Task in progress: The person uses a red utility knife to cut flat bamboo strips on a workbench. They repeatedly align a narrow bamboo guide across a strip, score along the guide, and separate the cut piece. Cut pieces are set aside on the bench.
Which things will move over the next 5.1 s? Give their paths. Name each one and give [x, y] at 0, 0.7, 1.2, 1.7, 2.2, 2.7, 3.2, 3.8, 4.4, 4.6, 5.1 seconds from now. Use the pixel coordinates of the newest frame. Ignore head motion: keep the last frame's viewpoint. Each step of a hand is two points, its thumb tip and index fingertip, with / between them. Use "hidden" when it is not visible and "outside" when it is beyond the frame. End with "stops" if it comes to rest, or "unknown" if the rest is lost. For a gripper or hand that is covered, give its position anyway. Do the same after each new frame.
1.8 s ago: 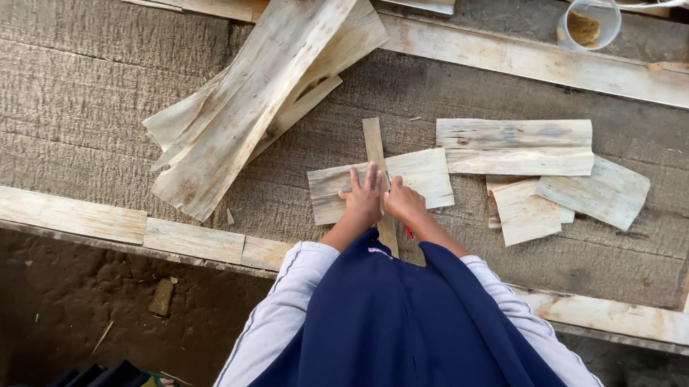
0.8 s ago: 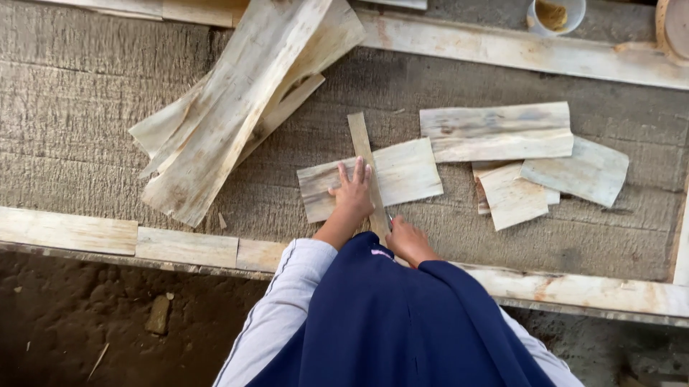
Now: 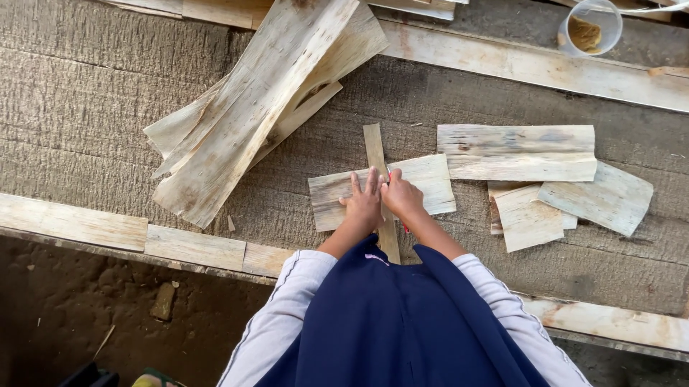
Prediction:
red utility knife: [392, 190] [400, 228] [403, 247] [393, 186] [392, 192] [399, 211] [402, 238] [394, 183] [394, 193] [395, 201] [402, 239]
right hand: [382, 185]/[393, 181] [390, 222]/[402, 213] [391, 250]/[406, 244] [388, 191]/[398, 187] [384, 186]/[393, 183] [390, 202]/[399, 198] [395, 244]/[404, 240] [387, 187]/[397, 184] [382, 187]/[393, 182] [388, 199]/[397, 194] [393, 245]/[404, 237]

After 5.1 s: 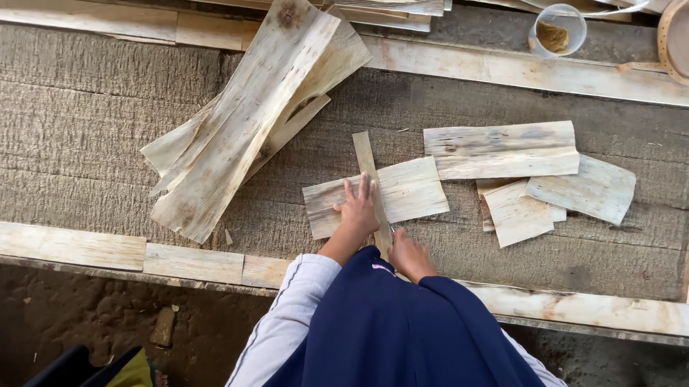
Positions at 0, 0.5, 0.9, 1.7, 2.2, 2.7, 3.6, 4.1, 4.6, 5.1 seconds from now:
red utility knife: [396, 241] [387, 195] [383, 193] [396, 242] [425, 208] [446, 184] [460, 175] [436, 166] [443, 164] [429, 169]
right hand: [388, 247]/[399, 239] [380, 197]/[391, 195] [374, 192]/[384, 188] [389, 246]/[400, 239] [424, 216]/[428, 209] [434, 197]/[439, 192] [446, 179]/[459, 172] [425, 178]/[430, 179] [431, 177]/[437, 175] [418, 182]/[424, 175]

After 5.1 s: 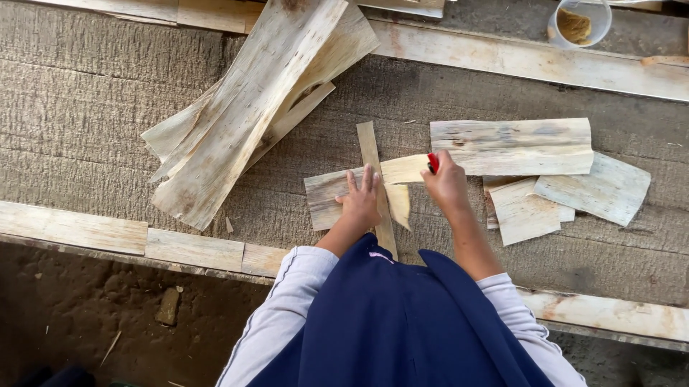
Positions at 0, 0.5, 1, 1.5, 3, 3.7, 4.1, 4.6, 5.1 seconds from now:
red utility knife: [434, 162] [448, 160] [397, 200] [417, 189] [392, 208] [388, 181] [390, 201] [397, 167] [406, 166]
small pale bamboo offcut: [405, 181] [409, 173] [407, 170] [420, 173] [421, 178] [421, 178] [421, 178] [422, 181] [432, 201]
right hand: [422, 175]/[429, 168] [442, 172]/[450, 163] [400, 216]/[394, 198] [404, 180]/[413, 182] [384, 210]/[395, 210] [376, 181]/[388, 180] [383, 201]/[395, 200] [394, 179]/[400, 162] [416, 178]/[411, 169]

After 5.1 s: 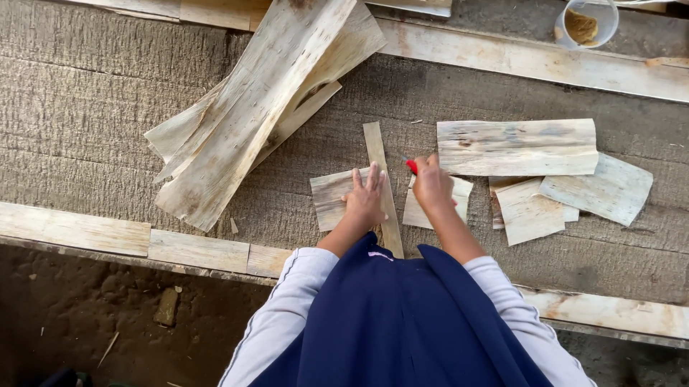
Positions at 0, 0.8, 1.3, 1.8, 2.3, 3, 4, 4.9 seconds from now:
red utility knife: [412, 167] [384, 201] [408, 203] [482, 225] [530, 219] [542, 187] [462, 201] [507, 202]
narrow bamboo guide: [383, 190] [414, 172] stops
short grey-streaked bamboo strip: [349, 199] [351, 194] [362, 187] [473, 201] [569, 233] [562, 228] stops
small pale bamboo offcut: [437, 202] [444, 202] [444, 202] [444, 202] [444, 202] [444, 202] [450, 202] [469, 185]
medium dark-streaked bamboo sheet: [517, 147] [517, 147] [517, 147] [517, 147] [517, 147] [548, 134] [374, 184] [359, 158]
left hand: [387, 220]/[382, 175] [358, 200]/[338, 170] [329, 182]/[310, 163] [435, 208]/[429, 197] [482, 213]/[483, 209] [444, 187]/[440, 179] [361, 191]/[350, 184] [363, 175]/[355, 172]
right hand: [422, 179]/[417, 170] [382, 209]/[390, 203] [395, 204]/[402, 199] [478, 227]/[489, 222] [526, 202]/[530, 200] [540, 168]/[553, 171] [455, 212]/[468, 190] [478, 204]/[499, 197]

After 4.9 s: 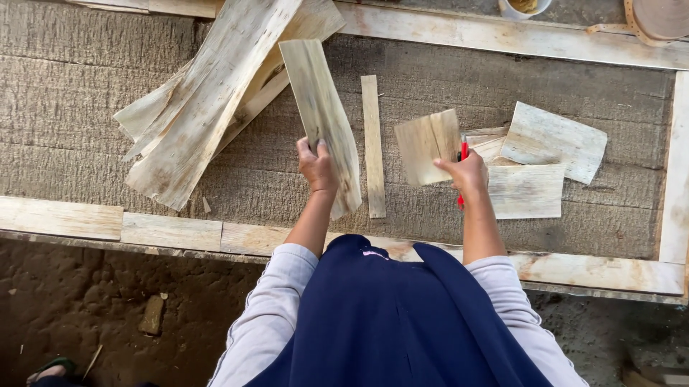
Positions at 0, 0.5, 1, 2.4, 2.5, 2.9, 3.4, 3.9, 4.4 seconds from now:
red utility knife: [464, 159] [422, 177] [478, 186] [629, 242] [640, 242] outside outside [590, 205] [470, 193]
small pale bamboo offcut: [428, 147] [380, 165] [427, 177] [601, 225] [608, 224] outside outside hidden hidden
medium dark-streaked bamboo sheet: [321, 127] [379, 132] [434, 147] [616, 200] [625, 200] outside outside hidden hidden
left hand: [325, 141]/[318, 140] [383, 165]/[369, 158] [423, 174]/[404, 163] [601, 227]/[573, 193] [598, 220]/[575, 191] [678, 253]/[657, 220] outside [567, 200]/[572, 196] [437, 186]/[434, 178]
right hand: [437, 162]/[458, 157] [393, 179]/[414, 168] [453, 184]/[464, 182] [604, 242]/[618, 240] [618, 242]/[632, 239] outside outside [589, 214]/[590, 207] [467, 201]/[467, 191]

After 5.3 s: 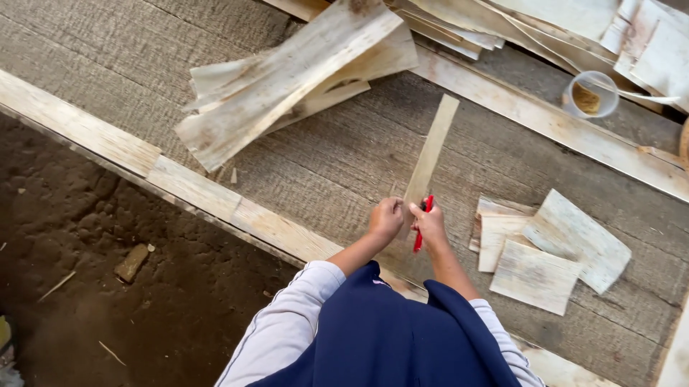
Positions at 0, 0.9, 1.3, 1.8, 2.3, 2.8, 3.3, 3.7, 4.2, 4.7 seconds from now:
red utility knife: [424, 217] [351, 88] [362, 82] [419, 169] [460, 211] [524, 240] [518, 234] [479, 209] [402, 204] [372, 216]
narrow bamboo guide: [428, 161] [419, 144] [419, 144] [419, 144] [457, 197] [518, 225] [533, 209] [475, 182] [392, 184] [373, 175]
long split bamboo sheet with knot: [289, 84] [286, 79] [302, 71] [314, 105] [338, 131] [377, 201] [374, 183] [375, 176] stops
left hand: [397, 205]/[402, 203] [326, 98]/[333, 101] [334, 89]/[339, 90] [360, 125]/[368, 135] [378, 158]/[377, 169] [408, 209]/[410, 206] [406, 199]/[412, 207] [389, 188]/[393, 173] [377, 195]/[386, 168] [357, 175]/[373, 158]
right hand: [411, 204]/[419, 204] [343, 66]/[350, 72] [354, 70]/[361, 75] [400, 171]/[424, 166] [446, 207]/[453, 211] [502, 229]/[511, 234] [506, 226]/[517, 232] [461, 200]/[471, 199] [393, 202]/[405, 189] [367, 216]/[385, 191]

